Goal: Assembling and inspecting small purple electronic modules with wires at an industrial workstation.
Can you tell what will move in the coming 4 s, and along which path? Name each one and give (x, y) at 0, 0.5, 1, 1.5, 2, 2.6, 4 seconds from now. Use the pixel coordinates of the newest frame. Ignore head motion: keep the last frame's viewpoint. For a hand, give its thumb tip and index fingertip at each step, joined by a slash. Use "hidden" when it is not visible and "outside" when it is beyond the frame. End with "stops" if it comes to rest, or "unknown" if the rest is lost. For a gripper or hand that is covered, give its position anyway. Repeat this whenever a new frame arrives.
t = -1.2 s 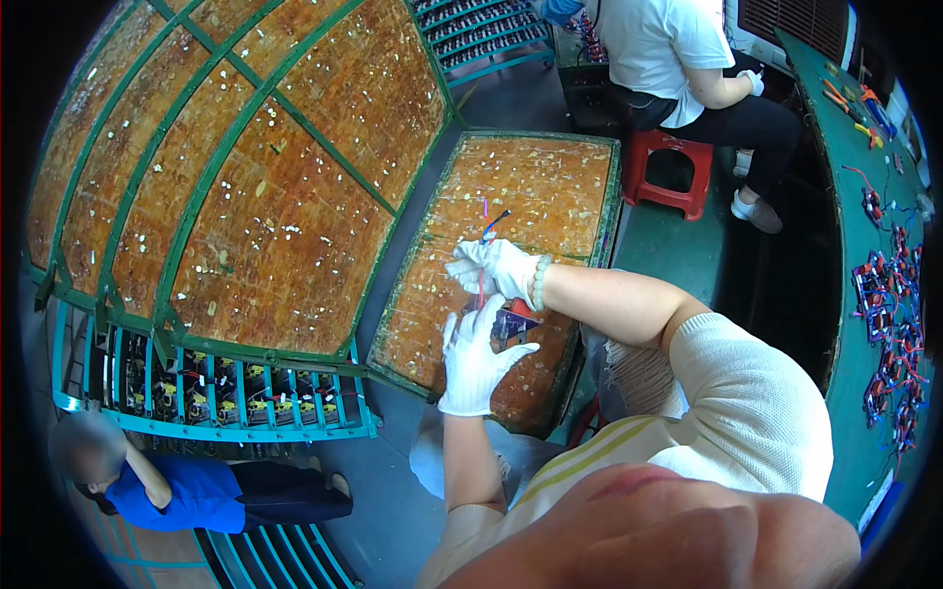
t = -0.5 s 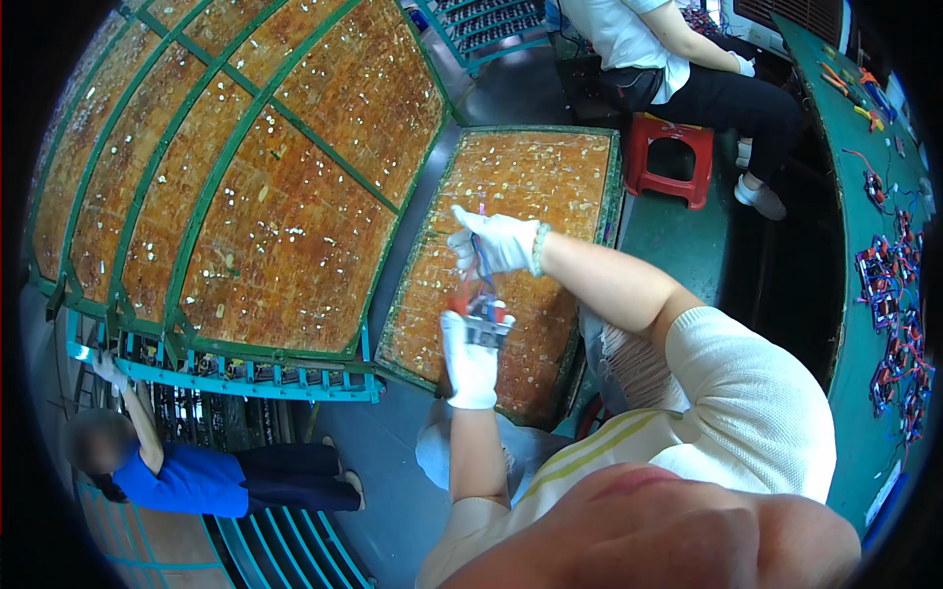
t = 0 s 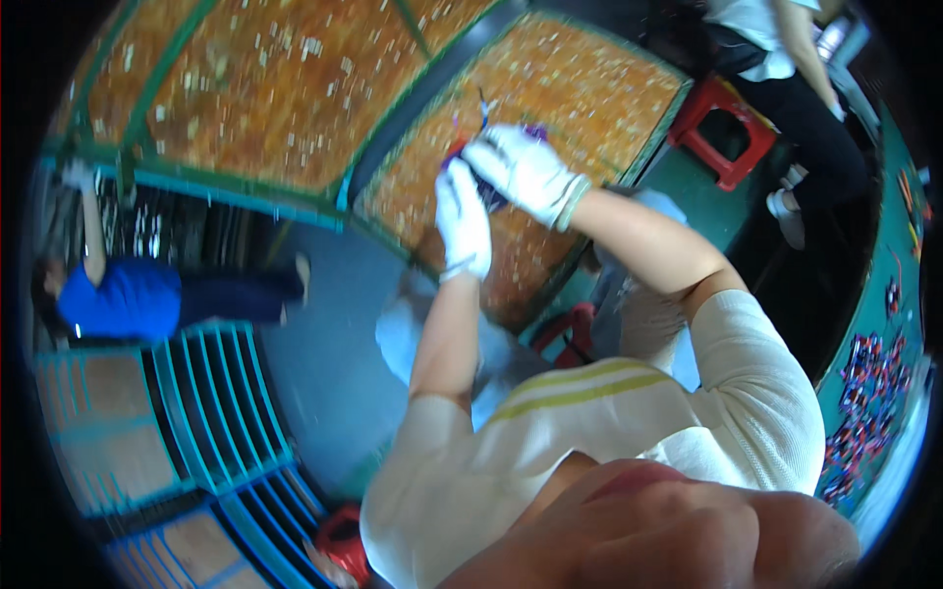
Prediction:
purple circuit module with red and blue wires: (483, 174) (471, 185) (471, 189) (458, 163) (471, 153) (417, 163) (481, 199)
left hand: (452, 172)/(463, 163) (433, 174)/(458, 184) (418, 177)/(458, 185) (453, 171)/(453, 170) (456, 179)/(458, 165) (417, 192)/(424, 184) (464, 180)/(466, 176)
right hand: (473, 165)/(478, 156) (484, 172)/(479, 158) (493, 152)/(486, 152) (484, 154)/(481, 139) (508, 133)/(494, 134) (522, 162)/(512, 162) (591, 119)/(594, 107)

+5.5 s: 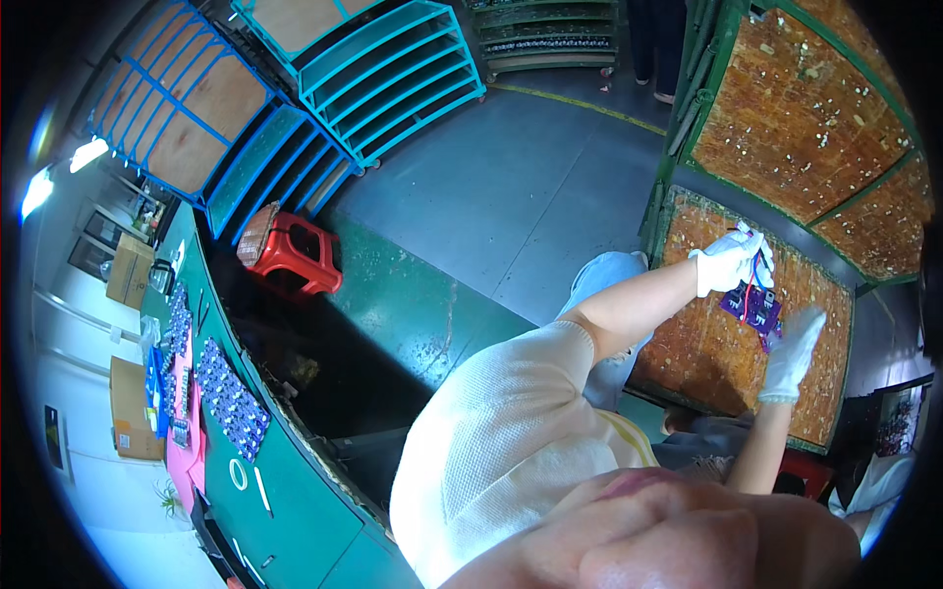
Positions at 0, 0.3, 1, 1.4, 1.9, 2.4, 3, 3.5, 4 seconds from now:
purple circuit module with red and blue wires: (751, 305) (752, 323) (758, 307) (750, 324) (776, 302) (762, 319) (765, 317) (756, 345) (764, 332)
left hand: (761, 237)/(768, 258) (773, 281)/(775, 285) (765, 227)/(769, 250) (782, 278)/(782, 282) (739, 202)/(748, 215) (771, 259)/(778, 264) (771, 324)/(799, 283) (766, 359)/(787, 324) (777, 300)/(776, 319)
right hand: (809, 315)/(800, 301) (776, 314)/(755, 297) (761, 330)/(790, 294) (760, 312)/(770, 298) (859, 357)/(856, 349) (771, 303)/(794, 284) (777, 305)/(781, 292) (849, 335)/(836, 339) (840, 340)/(833, 321)

